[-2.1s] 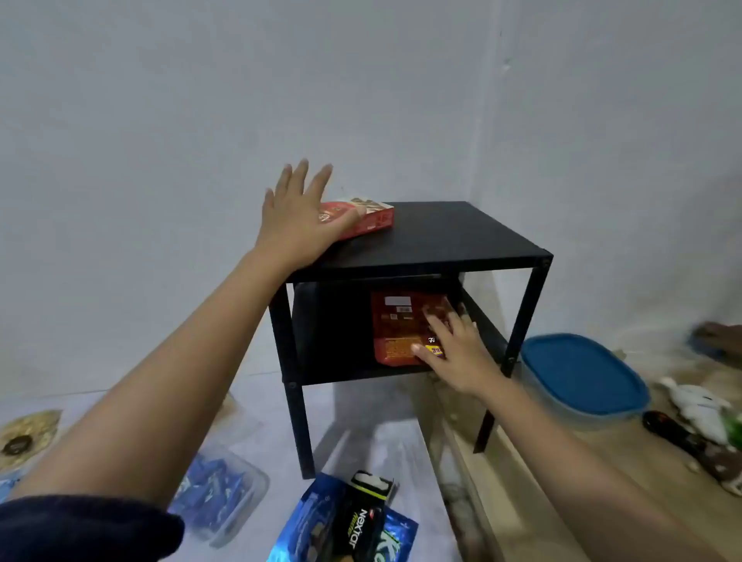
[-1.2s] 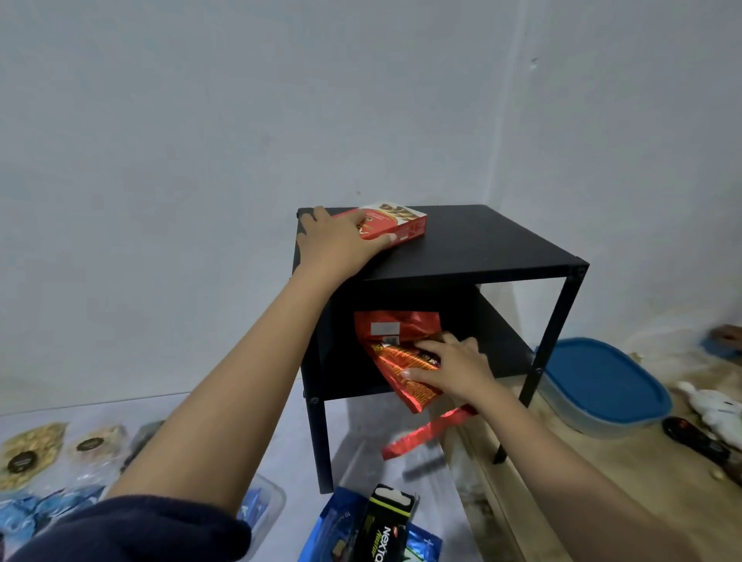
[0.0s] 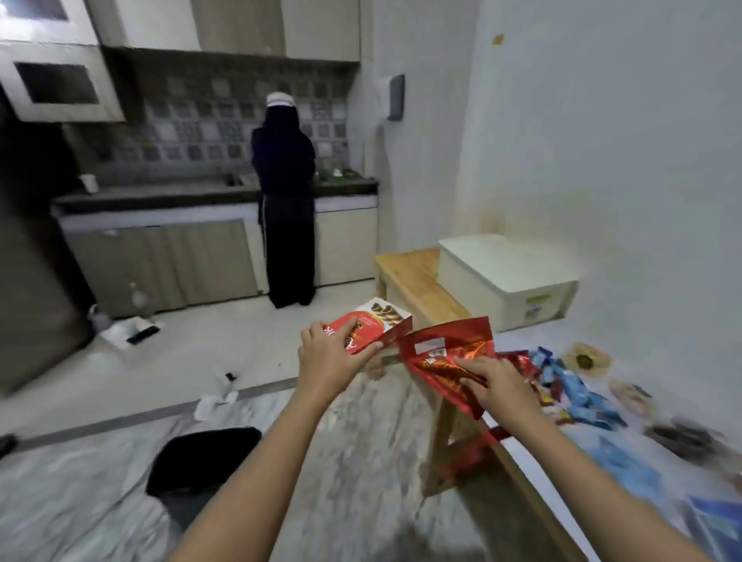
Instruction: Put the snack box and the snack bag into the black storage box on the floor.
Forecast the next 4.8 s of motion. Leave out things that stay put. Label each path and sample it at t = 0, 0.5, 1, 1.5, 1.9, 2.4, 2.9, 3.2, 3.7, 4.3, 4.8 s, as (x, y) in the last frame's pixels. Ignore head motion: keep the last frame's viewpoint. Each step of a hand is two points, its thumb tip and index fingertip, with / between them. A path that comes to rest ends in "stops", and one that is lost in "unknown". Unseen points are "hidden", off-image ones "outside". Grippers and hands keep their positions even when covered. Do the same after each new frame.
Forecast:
red and white snack box: (369, 326) (186, 350) (179, 430) (189, 456) (187, 409) hidden hidden hidden hidden hidden hidden
red foil snack bag: (450, 359) (263, 320) (222, 409) (207, 459) (204, 412) hidden hidden hidden hidden hidden hidden
left hand: (373, 342)/(349, 317) (197, 356)/(172, 355) (194, 420)/(170, 438) (191, 459)/(172, 459) (196, 374)/(186, 370) (298, 303)/(291, 286) (519, 350)/(516, 323) (656, 422)/(658, 391) outside outside outside
right hand: (454, 377)/(444, 357) (274, 331)/(262, 327) (225, 418)/(227, 419) (212, 453)/(221, 452) (229, 376)/(234, 371) (333, 301)/(342, 292) (587, 390)/(607, 372) outside outside outside outside

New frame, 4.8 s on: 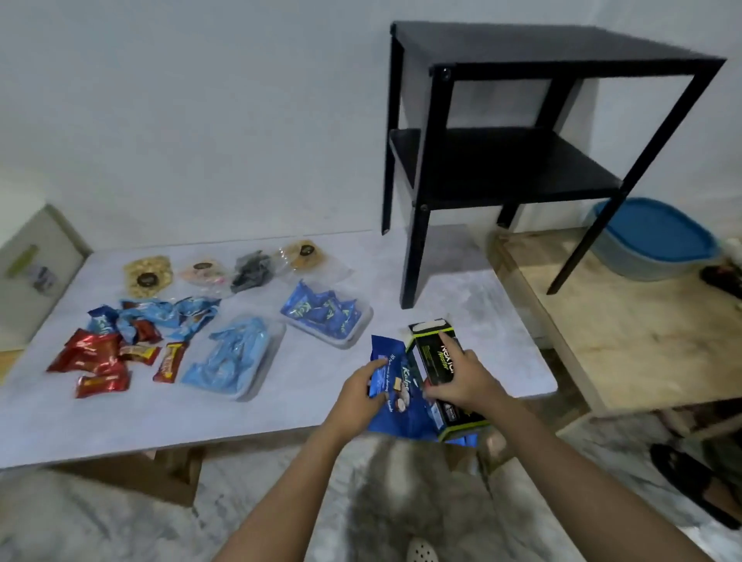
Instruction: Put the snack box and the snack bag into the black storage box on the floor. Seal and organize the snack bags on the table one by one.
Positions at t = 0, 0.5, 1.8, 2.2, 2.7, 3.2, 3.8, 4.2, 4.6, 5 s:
blue Kalpa snack bags: (401, 394) outside outside outside hidden hidden hidden hidden hidden hidden
black Nextar snack box: (443, 378) (7, 505) outside outside outside hidden hidden hidden hidden hidden
clear bag of pastel candies: (203, 272) (203, 272) (203, 272) (203, 272) (203, 272) (203, 272) (203, 272) (215, 277) (208, 280) (206, 211)
left hand: (387, 395)/(387, 362) outside outside outside outside outside (183, 253)/(184, 240) (211, 266)/(232, 264) (221, 257)/(224, 261) (192, 184)/(197, 189)
right hand: (423, 392)/(441, 329) (8, 542)/(24, 400) outside outside outside (94, 350)/(117, 306) (231, 268)/(238, 257) (216, 274)/(216, 283) (237, 250)/(232, 252) (203, 172)/(198, 175)

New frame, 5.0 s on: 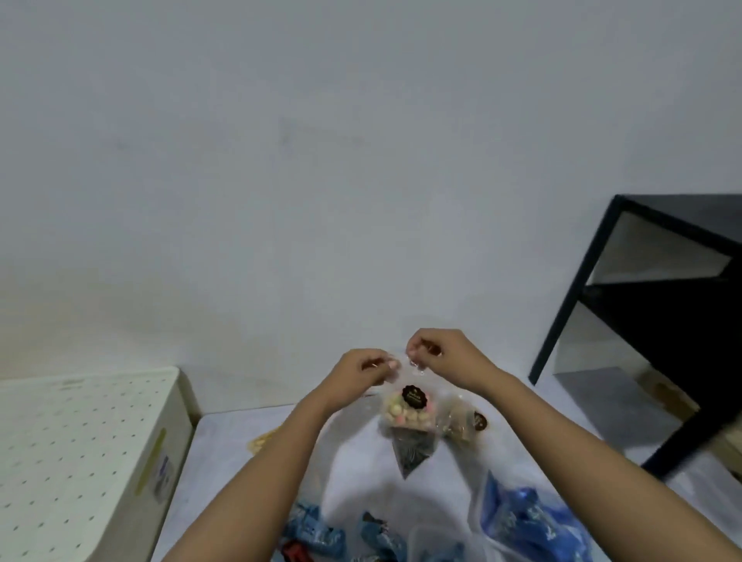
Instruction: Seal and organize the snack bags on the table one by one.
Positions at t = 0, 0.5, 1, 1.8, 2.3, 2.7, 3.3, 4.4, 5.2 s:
clear bag of pastel candies: (410, 403) (399, 332) (401, 311) (386, 328) (372, 342) (387, 361) (378, 389) (390, 468) (382, 480)
left hand: (396, 370)/(399, 374) (372, 271)/(382, 275) (359, 254)/(368, 262) (374, 263)/(380, 273) (363, 272)/(370, 280) (379, 291)/(388, 301) (378, 329)/(382, 334) (367, 444)/(371, 445) (374, 441)/(380, 446)
right hand: (415, 358)/(410, 363) (438, 287)/(436, 283) (430, 243)/(431, 239) (418, 274)/(421, 279) (395, 285)/(397, 293) (394, 295)/(398, 304) (411, 333)/(409, 334) (379, 450)/(381, 452) (388, 446)/(387, 456)

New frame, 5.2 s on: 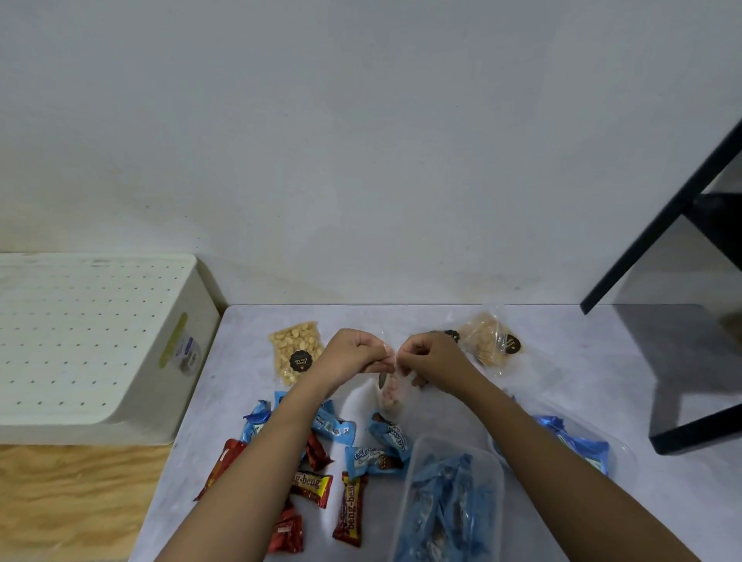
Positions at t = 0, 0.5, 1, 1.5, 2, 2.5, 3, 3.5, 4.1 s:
left hand: (387, 351)/(393, 357) (385, 348)/(390, 354) (386, 348)/(385, 338) (390, 347)/(392, 350) (380, 352)/(391, 356) (380, 345)/(382, 347) (384, 347)/(385, 348) (389, 344)/(393, 348) (380, 340)/(381, 342)
right hand: (402, 358)/(400, 367) (406, 351)/(404, 361) (411, 355)/(409, 356) (411, 349)/(409, 353) (402, 352)/(402, 357) (420, 347)/(419, 345) (407, 351)/(409, 350) (400, 347)/(400, 349) (410, 344)/(409, 341)

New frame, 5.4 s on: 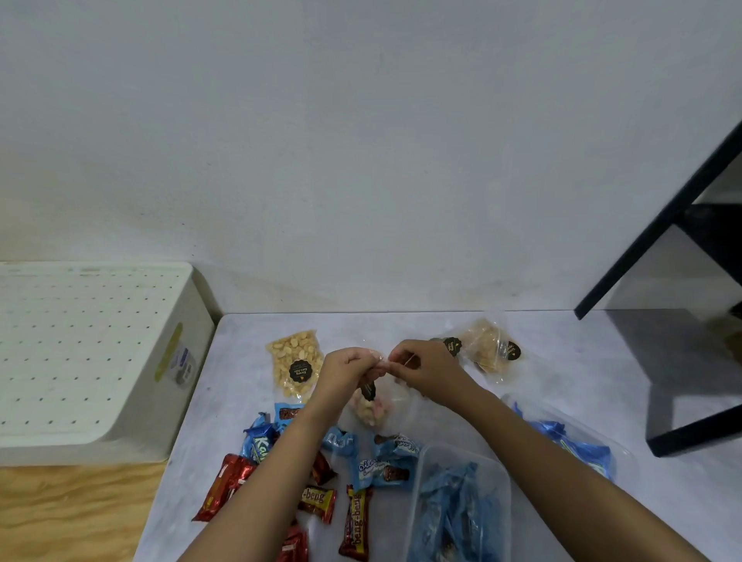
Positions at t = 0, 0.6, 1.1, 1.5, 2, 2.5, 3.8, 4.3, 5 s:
clear bag of pastel candies: (373, 401) (371, 399) (371, 395) (368, 382) (384, 326) (384, 307) (371, 309) stops
clear bag of yellow crackers: (297, 364) (297, 364) (297, 364) (297, 364) (297, 364) (297, 364) (296, 364) (318, 381) (309, 373)
left hand: (378, 358)/(385, 365) (372, 359)/(378, 365) (372, 356)/(380, 363) (367, 344)/(372, 351) (385, 335)/(346, 304) (386, 314)/(351, 287) (297, 333)/(301, 339) (310, 342)/(315, 353) (307, 337)/(312, 341)
right hand: (382, 363)/(388, 366) (390, 362)/(386, 369) (392, 356)/(389, 362) (376, 369)/(379, 364) (398, 298)/(402, 292) (399, 282)/(408, 280) (304, 326)/(305, 331) (315, 342)/(320, 349) (308, 359)/(317, 361)

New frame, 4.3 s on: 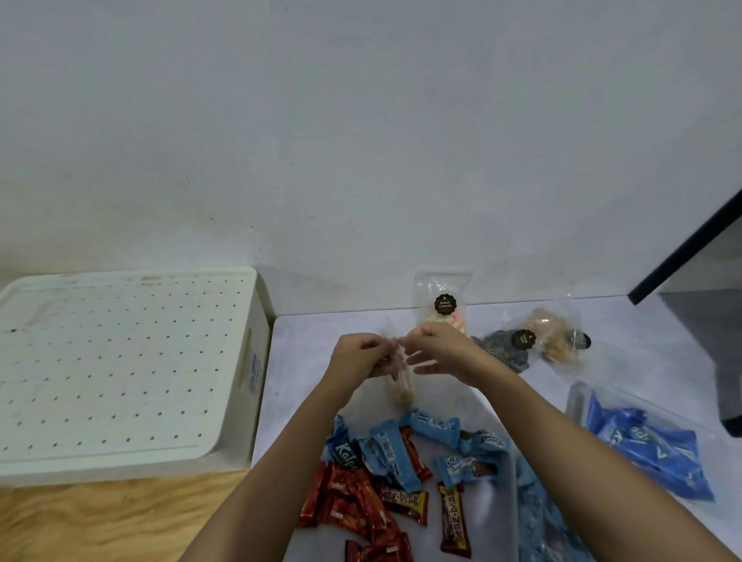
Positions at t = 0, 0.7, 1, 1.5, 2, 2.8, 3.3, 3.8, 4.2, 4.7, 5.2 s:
left hand: (393, 342)/(397, 353) (387, 337)/(393, 341) (388, 331)/(382, 315) (368, 328)/(375, 334) (363, 333)/(370, 338) (381, 345)/(384, 347) (370, 343)/(369, 346) (371, 344)/(374, 347) (379, 329)/(366, 353) (382, 343)/(387, 349) (387, 343)/(393, 347)
right hand: (398, 341)/(405, 349) (395, 360)/(401, 360) (422, 349)/(412, 346) (419, 342)/(422, 348) (408, 342)/(411, 347) (392, 347)/(392, 348) (399, 341)/(394, 341) (395, 345)/(394, 351) (409, 340)/(406, 348) (412, 350)/(406, 346) (402, 342)/(408, 358)

